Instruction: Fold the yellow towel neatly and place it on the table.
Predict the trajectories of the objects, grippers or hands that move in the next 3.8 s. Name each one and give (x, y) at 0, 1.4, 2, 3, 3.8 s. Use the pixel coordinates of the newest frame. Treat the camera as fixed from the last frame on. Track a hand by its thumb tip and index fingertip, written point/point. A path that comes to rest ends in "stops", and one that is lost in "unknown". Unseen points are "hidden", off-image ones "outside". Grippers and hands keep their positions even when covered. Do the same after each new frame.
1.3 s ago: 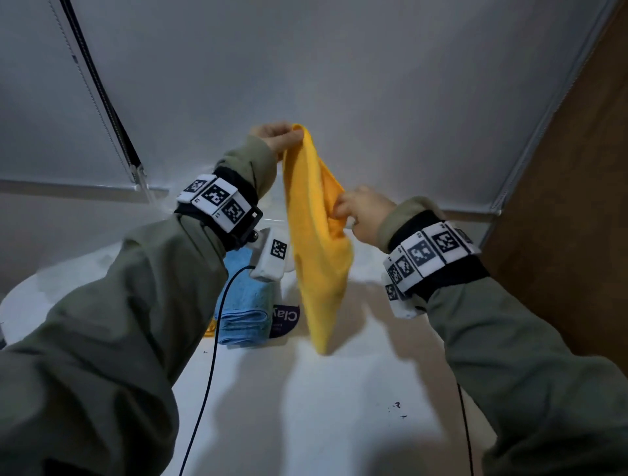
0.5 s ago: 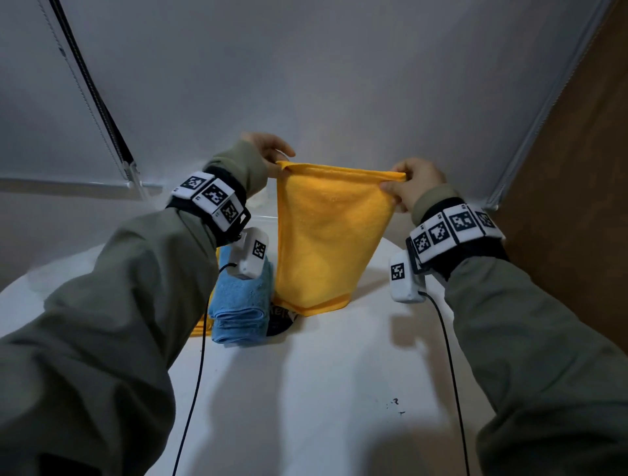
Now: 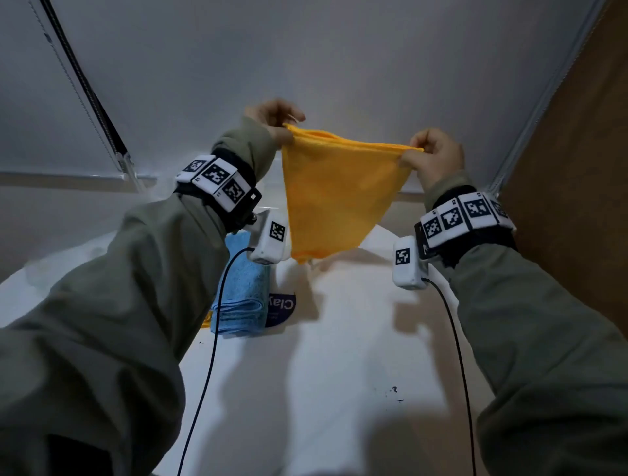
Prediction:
yellow towel: (336, 191) (330, 327) (332, 316) (322, 260) (204, 197)
left hand: (289, 148)/(299, 123) (320, 294)/(321, 287) (320, 294)/(308, 274) (322, 240)/(303, 220) (202, 173)/(186, 161)
right hand: (399, 162)/(411, 153) (352, 293)/(367, 289) (350, 321)/(363, 313) (337, 229)/(342, 218) (196, 198)/(230, 172)

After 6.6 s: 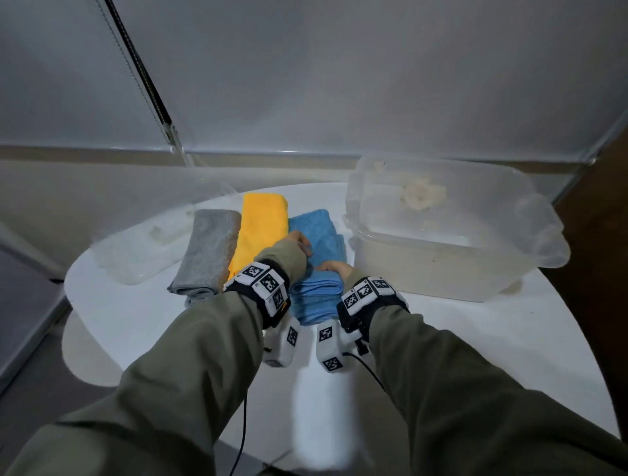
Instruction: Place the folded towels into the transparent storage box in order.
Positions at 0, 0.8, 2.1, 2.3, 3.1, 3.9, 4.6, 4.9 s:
stack of folded blue towels: (317, 263) (380, 83) (382, 221) (383, 231) (379, 216) stops
stack of folded yellow towels: (259, 240) (259, 240) (259, 240) (259, 240) (259, 240) (264, 251) (257, 157) (359, 79)
left hand: (302, 245)/(306, 247) (369, 52)/(396, 86) (352, 186)/(359, 167) (348, 190)/(355, 167) (356, 173)/(349, 151) (246, 257)/(246, 232) unknown
right hand: (319, 271)/(319, 273) (385, 120)/(371, 118) unknown

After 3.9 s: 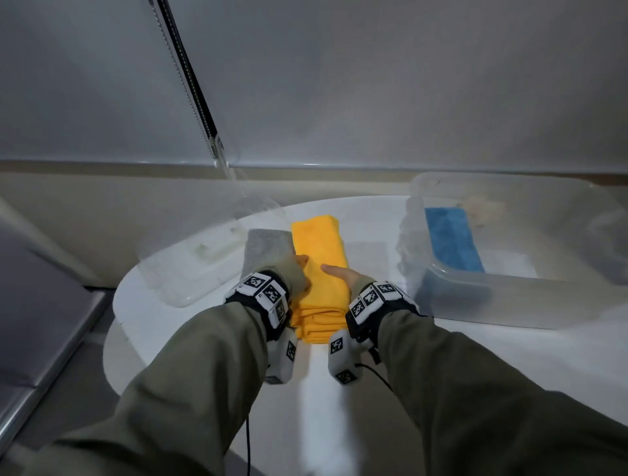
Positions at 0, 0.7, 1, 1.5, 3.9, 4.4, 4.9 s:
stack of folded yellow towels: (320, 275) (329, 180) (467, 99) (545, 200) (515, 246) stops
stack of folded gray towels: (267, 252) (267, 252) (267, 252) (267, 252) (273, 282) (274, 275) (462, 95)
right hand: (308, 269)/(338, 285) (333, 182)/(333, 193) (473, 92)/(459, 115) (570, 202)/(519, 209) (281, 264)/(297, 263) (266, 279)/(267, 290) (488, 86)/(463, 120)

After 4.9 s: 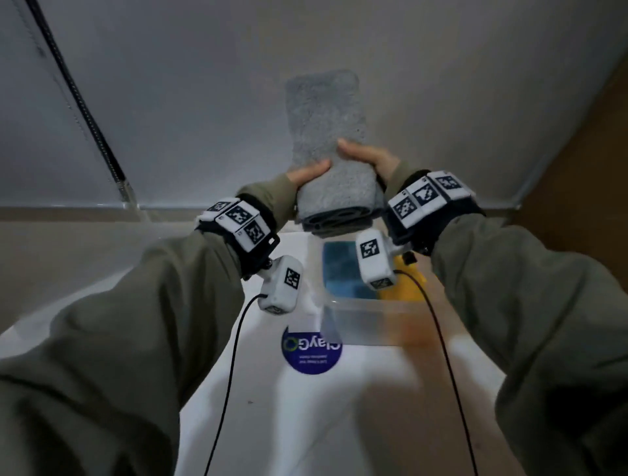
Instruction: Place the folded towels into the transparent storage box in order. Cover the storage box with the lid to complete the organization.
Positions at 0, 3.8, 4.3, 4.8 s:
stack of folded gray towels: (332, 152) (388, 261) (388, 255) (388, 255)
left hand: (349, 162)/(339, 174) (368, 267)/(383, 254) (376, 264)/(385, 243) (227, 223)/(230, 214)

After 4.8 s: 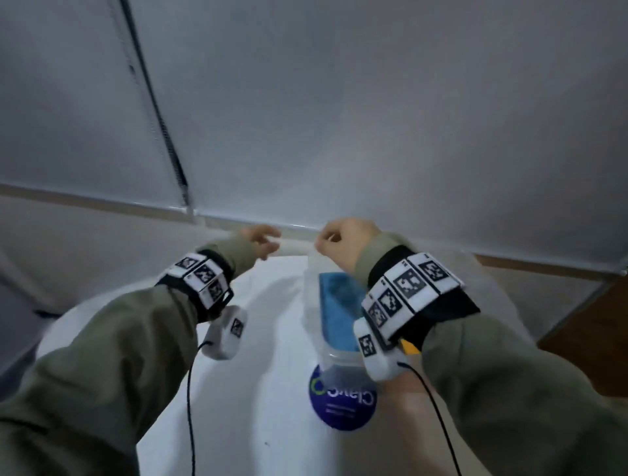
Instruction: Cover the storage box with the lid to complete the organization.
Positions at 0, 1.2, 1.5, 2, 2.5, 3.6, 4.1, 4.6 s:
transparent box lid: hidden (241, 154) (398, 162) (438, 252) (412, 297) (410, 303) stops
left hand: (276, 248)/(281, 238) (202, 196)/(169, 192) (305, 152)/(284, 141) (371, 185)/(350, 150) (331, 273)/(306, 262) (420, 331)/(392, 286) (422, 332)/(394, 287) (295, 287)/(291, 319)
right hand: (314, 244)/(313, 247) (317, 164)/(321, 171) (493, 169)/(543, 172) (549, 222)/(574, 212) (492, 279)/(506, 282) (492, 313)/(534, 303) (499, 311)/(511, 287) (370, 319)/(378, 290)

